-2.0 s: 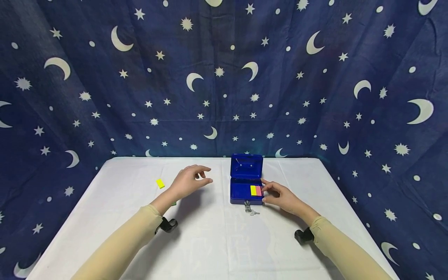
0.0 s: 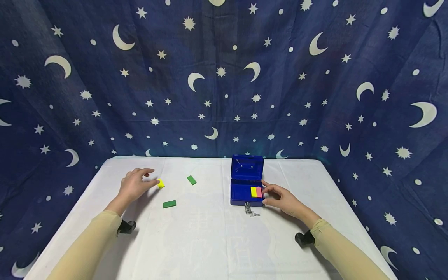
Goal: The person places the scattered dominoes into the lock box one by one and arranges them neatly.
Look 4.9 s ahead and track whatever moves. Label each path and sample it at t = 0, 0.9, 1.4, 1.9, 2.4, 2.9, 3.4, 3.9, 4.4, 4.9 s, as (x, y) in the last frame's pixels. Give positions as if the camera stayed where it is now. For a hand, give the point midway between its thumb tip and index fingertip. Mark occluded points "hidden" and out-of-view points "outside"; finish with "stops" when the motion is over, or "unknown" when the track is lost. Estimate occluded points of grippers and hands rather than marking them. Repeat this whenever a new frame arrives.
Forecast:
yellow domino: (161, 184) (160, 184) (160, 183) (160, 184) (160, 183) (160, 184) (160, 184) (161, 183) (161, 180) (169, 176)
left hand: (156, 176) (158, 185) (157, 186) (157, 186) (157, 186) (157, 187) (157, 187) (158, 187) (159, 182) (167, 178)

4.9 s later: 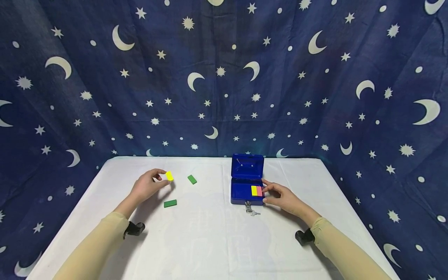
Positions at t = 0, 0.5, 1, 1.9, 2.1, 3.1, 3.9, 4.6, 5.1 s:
yellow domino: (169, 176) (182, 175) (199, 175) (226, 179) (231, 181) (246, 186) (249, 188) stops
left hand: (168, 178) (182, 176) (199, 177) (226, 181) (230, 182) (246, 187) (249, 189) stops

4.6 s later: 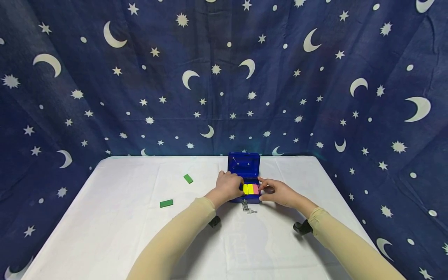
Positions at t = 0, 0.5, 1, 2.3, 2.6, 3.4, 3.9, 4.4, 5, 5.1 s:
left hand: (245, 190) (245, 190) (245, 190) (245, 180) (236, 176) (207, 168) (196, 168) (190, 175) (187, 180) (187, 180)

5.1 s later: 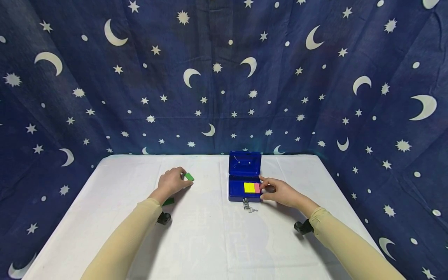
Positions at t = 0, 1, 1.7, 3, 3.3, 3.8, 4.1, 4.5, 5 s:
green domino: (189, 177) (189, 177) (189, 177) (189, 177) (190, 178) (190, 178) (190, 177) (196, 175) (214, 174)
left hand: (188, 179) (187, 180) (187, 179) (187, 179) (188, 179) (188, 179) (188, 179) (195, 176) (214, 175)

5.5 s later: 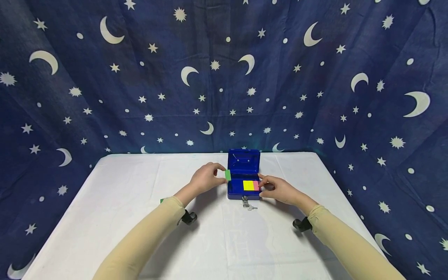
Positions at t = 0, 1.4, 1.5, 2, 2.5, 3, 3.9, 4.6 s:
green domino: (227, 175) (240, 183) stops
left hand: (228, 177) (239, 184) (239, 185) (240, 185) stops

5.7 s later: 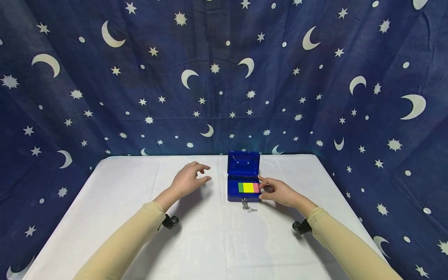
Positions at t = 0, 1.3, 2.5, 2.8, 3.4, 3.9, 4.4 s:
green domino: hidden (168, 203) (175, 204) stops
left hand: (211, 174) (169, 198) (170, 209) (177, 205) stops

